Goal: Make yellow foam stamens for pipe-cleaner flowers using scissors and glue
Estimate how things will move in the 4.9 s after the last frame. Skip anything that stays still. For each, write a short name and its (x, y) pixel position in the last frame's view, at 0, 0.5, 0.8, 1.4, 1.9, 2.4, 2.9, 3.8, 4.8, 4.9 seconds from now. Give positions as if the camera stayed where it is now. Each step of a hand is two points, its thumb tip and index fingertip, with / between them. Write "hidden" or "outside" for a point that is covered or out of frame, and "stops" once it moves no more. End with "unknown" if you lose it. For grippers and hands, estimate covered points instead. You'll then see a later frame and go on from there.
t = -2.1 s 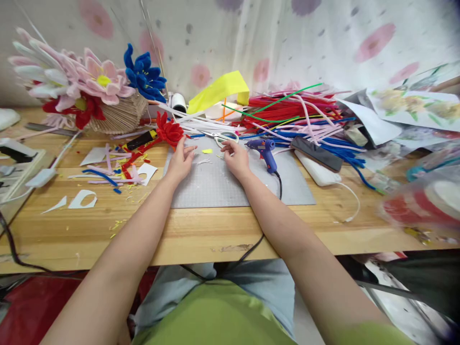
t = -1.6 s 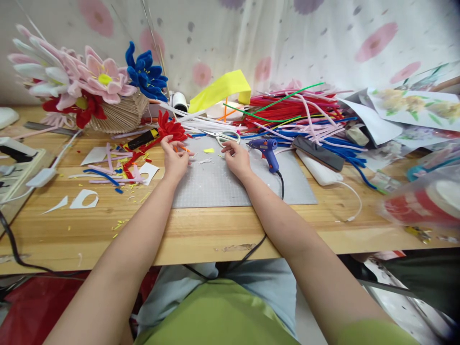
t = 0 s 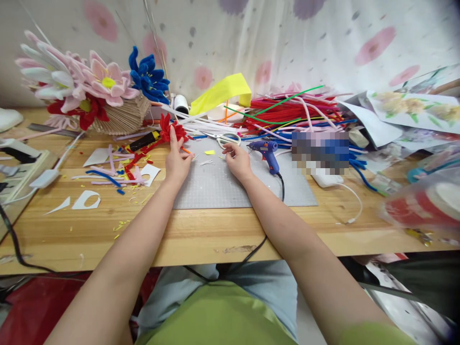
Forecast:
left hand: (195, 156)/(179, 128) (192, 157)/(183, 132) (183, 152)/(173, 132) (177, 134)/(170, 131) (201, 156)/(192, 152) (221, 159)/(213, 149) (211, 151)/(214, 133) (175, 146)/(174, 142) (184, 153)/(179, 149) (185, 153)/(180, 149)
right hand: (228, 155)/(222, 147) (229, 155)/(222, 146) (230, 155)/(223, 146) (233, 134)/(232, 139) (223, 141)/(227, 140) (223, 136)/(226, 137) (244, 137)/(246, 145) (224, 152)/(223, 141) (211, 145)/(214, 134) (211, 145)/(214, 134)

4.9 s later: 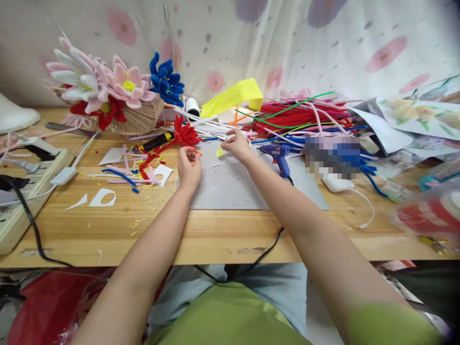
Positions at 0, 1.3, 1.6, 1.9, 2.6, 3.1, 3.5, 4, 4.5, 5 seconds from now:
blue hot glue gun: (278, 153) (278, 153) (278, 153) (278, 153) (278, 153) (278, 153) (278, 153) (278, 153) (266, 156) (250, 164)
small yellow fringed foam piece: (221, 152) (236, 172) stops
left hand: (198, 154)/(194, 150) (210, 165)/(210, 159) (212, 165)/(214, 159) (214, 170)/(220, 151) (214, 174)/(218, 153) (224, 169)/(222, 161) (217, 169)/(218, 169) stops
right hand: (222, 147)/(226, 136) (240, 169)/(239, 156) (244, 165)/(239, 152) (233, 166)/(227, 153) (239, 161)/(231, 147) (232, 167)/(224, 153) (239, 162)/(235, 154) (277, 163)/(289, 162) (256, 161)/(256, 165) (241, 172)/(243, 172)

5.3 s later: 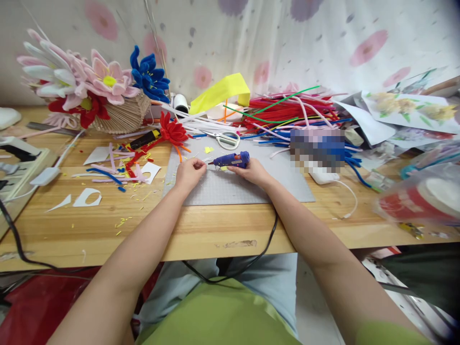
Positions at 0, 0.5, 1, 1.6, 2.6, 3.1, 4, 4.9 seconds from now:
blue hot glue gun: (234, 160) (233, 160) (233, 160) (235, 160) (263, 146) stops
short thin white stem: (207, 162) (208, 163) (208, 163) (207, 162) (207, 160) (207, 160) (212, 171) (212, 171)
left hand: (205, 166)/(205, 167) (206, 166)/(205, 168) (205, 167)/(206, 168) (205, 166)/(205, 167) (206, 163)/(205, 164) (205, 163)/(205, 164) (212, 173)/(210, 174) (212, 174)/(211, 175)
right hand: (227, 168)/(229, 167) (227, 168)/(228, 165) (227, 168)/(228, 166) (228, 168)/(230, 164) (253, 151)/(260, 151) (232, 164)/(227, 154) (225, 165)/(220, 156) (214, 164)/(215, 153)

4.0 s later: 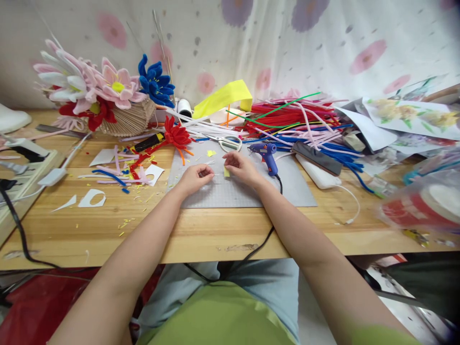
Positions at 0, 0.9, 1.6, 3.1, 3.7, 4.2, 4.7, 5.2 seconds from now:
small yellow fringed foam piece: (226, 172) (218, 171) (217, 171) (223, 156) (216, 162) stops
short thin white stem: (215, 173) (215, 174) (214, 173) (212, 161) stops
left hand: (215, 176)/(213, 177) (215, 177)/(213, 177) (215, 175)/(214, 176) (208, 162)/(208, 163) (214, 165)/(215, 163) stops
right hand: (228, 168)/(223, 159) (217, 167)/(218, 156) (216, 166)/(218, 155) (222, 157)/(229, 152) (217, 163)/(224, 155) stops

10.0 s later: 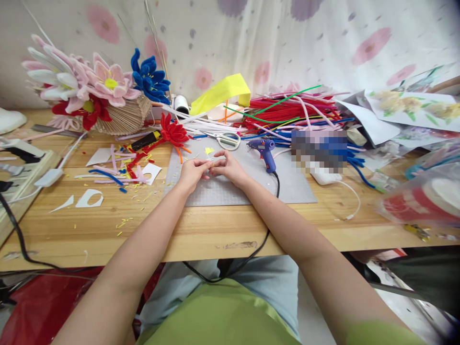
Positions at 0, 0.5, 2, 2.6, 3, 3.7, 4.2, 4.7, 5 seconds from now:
blue hot glue gun: (264, 148) (264, 148) (264, 148) (263, 147) (261, 135) (228, 159) stops
small yellow fringed foam piece: (212, 163) (212, 163) (208, 160) (205, 161) (200, 161) (201, 163) stops
left hand: (217, 162)/(212, 163) (216, 159)/(212, 164) (209, 161)/(208, 163) (205, 161)/(203, 163) (199, 159)/(196, 162) (202, 162)/(200, 164) stops
right hand: (209, 171)/(215, 157) (211, 168)/(217, 156) (217, 166)/(222, 155) (253, 158)/(259, 155) (248, 142)/(248, 148) (221, 168)/(225, 167) (221, 167)/(225, 166) (222, 168)/(228, 169) (221, 169)/(229, 170)

